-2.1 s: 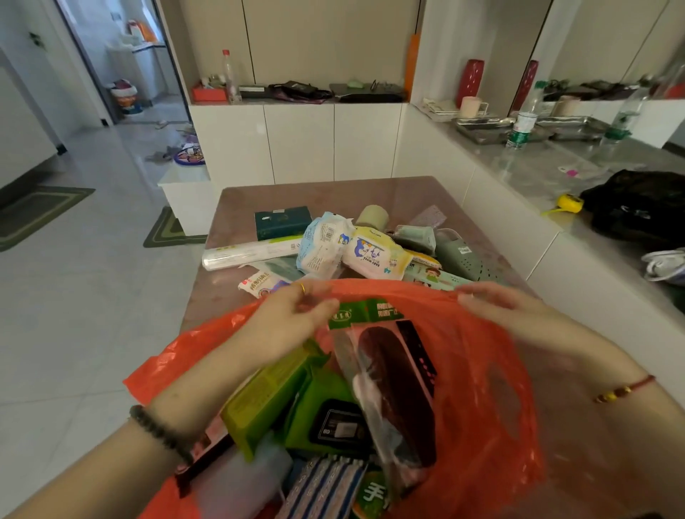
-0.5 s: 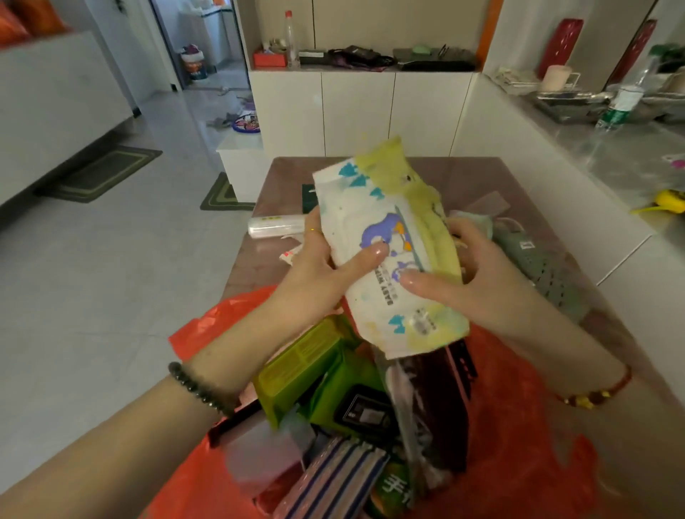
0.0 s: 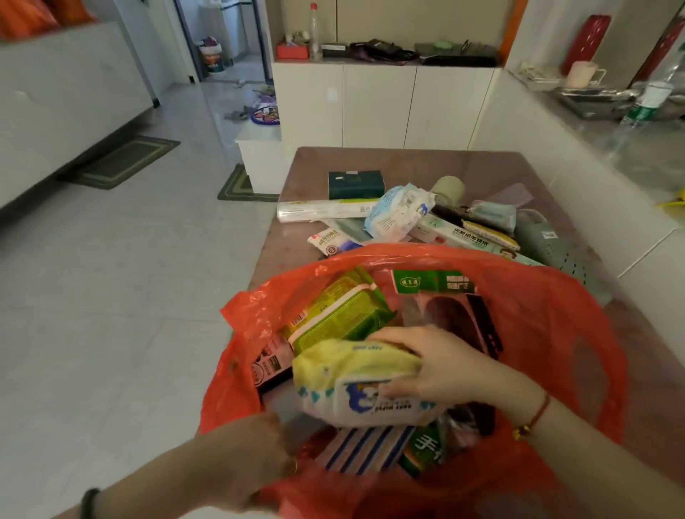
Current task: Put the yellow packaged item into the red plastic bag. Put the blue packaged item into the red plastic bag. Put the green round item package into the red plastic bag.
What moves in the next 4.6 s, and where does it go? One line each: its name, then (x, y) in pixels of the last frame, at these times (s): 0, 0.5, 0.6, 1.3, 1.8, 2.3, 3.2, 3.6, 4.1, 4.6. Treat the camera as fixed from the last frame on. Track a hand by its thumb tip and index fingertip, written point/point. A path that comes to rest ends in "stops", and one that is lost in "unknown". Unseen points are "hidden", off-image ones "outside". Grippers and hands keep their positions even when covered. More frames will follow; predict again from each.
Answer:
red plastic bag: (410, 358) (397, 351) (395, 350) (395, 350) (395, 350) (409, 357) (365, 317) stops
yellow baby wipes pack: (381, 361) (356, 423) (353, 431) stops
blue baby wipes pack: (398, 212) (398, 212) (398, 212) (399, 214) (431, 161) (361, 290) (379, 288) stops
green round mat in white package: (351, 229) (351, 229) (351, 229) (351, 229) (351, 229) (351, 229) (363, 217) (360, 197) (275, 211) (283, 203)
small white packet with colorful picture: (333, 242) (333, 242) (333, 242) (333, 242) (333, 242) (333, 242) (333, 242) (333, 242) (349, 245) (365, 217)

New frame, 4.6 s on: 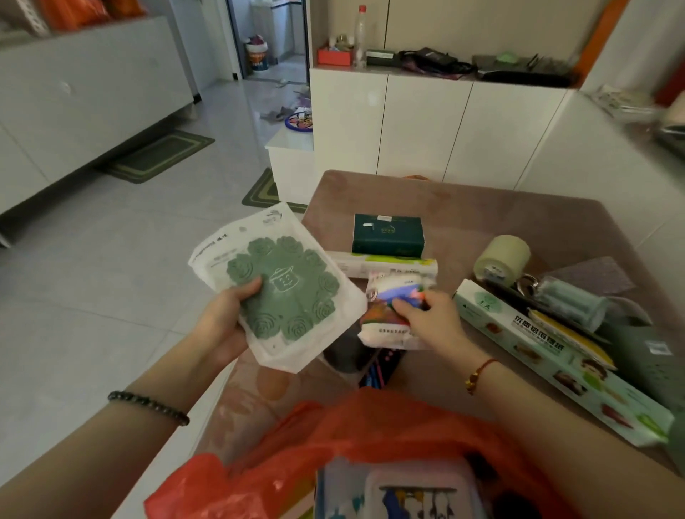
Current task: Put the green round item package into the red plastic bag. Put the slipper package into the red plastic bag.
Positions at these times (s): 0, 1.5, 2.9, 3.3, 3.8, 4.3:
red plastic bag: (364, 455) outside outside outside (482, 497) (389, 390)
green round mat in white package: (280, 287) outside hidden outside stops
small white packet with colorful picture: (396, 310) outside hidden hidden hidden hidden
flat black pad in clear neon-printed package: (359, 358) hidden hidden hidden hidden (376, 319)
left hand: (266, 280)/(279, 270) outside outside/(306, 484) outside (407, 317)/(395, 275) (372, 307)/(352, 285)
right hand: (393, 297)/(399, 302) outside outside outside (604, 374)/(587, 370) (406, 314)/(424, 297)

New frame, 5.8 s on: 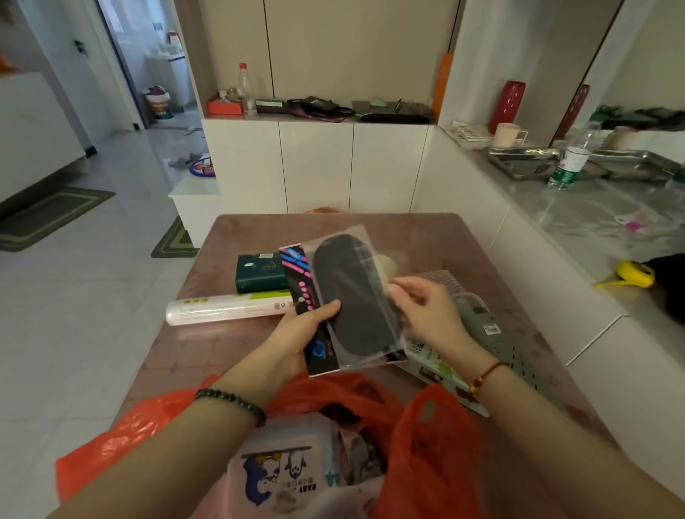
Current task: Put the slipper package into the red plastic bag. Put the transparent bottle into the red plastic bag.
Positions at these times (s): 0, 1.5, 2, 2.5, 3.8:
red plastic bag: (332, 449) hidden hidden outside (362, 446)
flat black pad in clear neon-printed package: (345, 300) outside outside outside outside
transparent bottle with pale green contents: (424, 312) (424, 312) (424, 312) (424, 312) (418, 282)
right hand: (390, 288)/(387, 279) outside outside outside (402, 305)/(421, 263)

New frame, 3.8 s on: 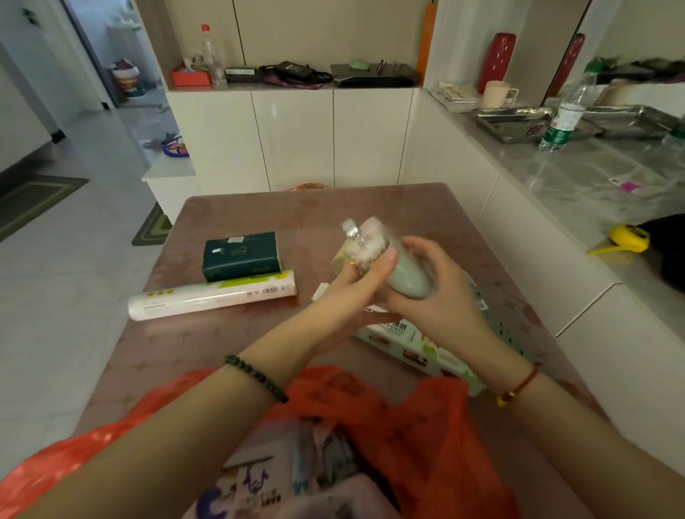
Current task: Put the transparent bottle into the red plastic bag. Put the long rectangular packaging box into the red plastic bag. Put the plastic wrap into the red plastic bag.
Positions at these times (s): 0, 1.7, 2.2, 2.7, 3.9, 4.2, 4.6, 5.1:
red plastic bag: (332, 449) (332, 449) (269, 514) outside (274, 399) stops
transparent bottle with pale green contents: (392, 260) hidden outside stops
long light green foil box: (407, 345) (383, 324) (269, 228) (187, 461) outside stops
white plastic wrap roll: (212, 295) (212, 295) (212, 295) (212, 295) (212, 295) (212, 295) (216, 306) (176, 263)
left hand: (397, 252)/(395, 248) (333, 308)/(339, 311) (200, 382)/(215, 391) (135, 364)/(137, 374) (190, 265)/(187, 269) (219, 290)/(216, 260) (212, 323)/(213, 288) (210, 291)/(213, 228)
right hand: (373, 287)/(394, 239) (416, 357)/(426, 330) (285, 439)/(319, 333) outside/(290, 441) (360, 241)/(359, 232) (278, 276)/(272, 250) (284, 316)/(278, 286) (258, 313)/(247, 251)

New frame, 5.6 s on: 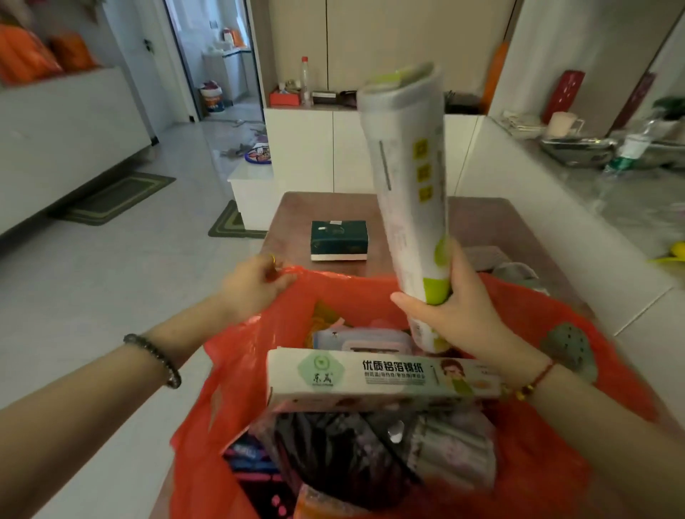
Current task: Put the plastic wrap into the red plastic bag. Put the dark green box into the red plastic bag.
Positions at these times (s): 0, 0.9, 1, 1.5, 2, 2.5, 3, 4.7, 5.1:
red plastic bag: (401, 401) (374, 381) (375, 371) (362, 302) (362, 302) (362, 302) (358, 399) (383, 379) (385, 335)
white plastic wrap roll: (412, 209) (372, 316) stops
dark green box: (339, 240) (339, 240) (339, 240) (339, 240) (339, 237) (382, 195) (313, 310) (310, 262) (310, 262)
left hand: (295, 272)/(284, 281) (302, 276)/(300, 285) (297, 274)/(296, 286) (315, 212)/(304, 225) (328, 223)/(317, 236) (341, 214)/(333, 198) (248, 271)/(252, 282) (240, 105)/(248, 124) (263, 112)/(273, 134)
right hand: (388, 299)/(414, 238) (455, 298)/(444, 280) (471, 290)/(460, 292) (421, 216)/(404, 228) (350, 224)/(359, 240) (399, 191)/(404, 172) (326, 258)/(328, 251) (596, 135)/(632, 100) (605, 99)/(619, 109)

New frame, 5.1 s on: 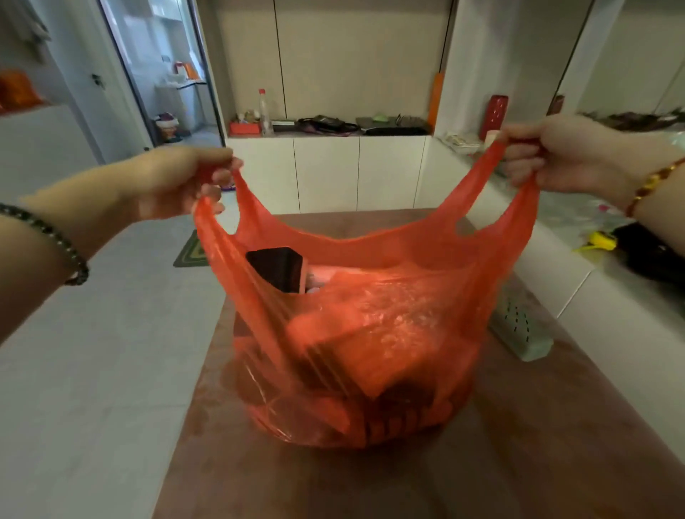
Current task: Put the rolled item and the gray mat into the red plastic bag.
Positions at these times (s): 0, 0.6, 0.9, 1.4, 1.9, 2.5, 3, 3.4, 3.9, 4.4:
red plastic bag: (359, 337) (342, 359) (347, 357) (347, 357) (347, 357) (347, 357) (347, 357) (347, 357) (347, 357) (346, 365)
pale green mug with gold ring handle: (393, 251) (393, 251) (393, 251) (395, 257) (411, 206) (325, 284) (370, 336) (358, 346) (361, 350) (408, 288)
gray glittery scouring pad: (441, 259) (441, 259) (441, 259) (438, 262) (454, 191) (403, 192) (418, 287) (380, 280) (364, 296) hidden
left hand: (233, 149)/(244, 167) (339, 173)/(325, 147) (412, 200)/(397, 183) (414, 253)/(391, 228) (425, 215)/(403, 186) (349, 284)/(325, 248) (390, 353)/(379, 295) (370, 362)/(360, 291) (371, 369)/(373, 294) (429, 290)/(396, 253)
right hand: (500, 128)/(508, 136) (483, 284)/(494, 311) (475, 203)/(472, 201) (433, 264)/(426, 238) (447, 183)/(439, 186) (407, 163)/(388, 174) (417, 265)/(419, 262) (379, 259)/(370, 261) (393, 307)/(386, 287) (495, 309)/(476, 321)

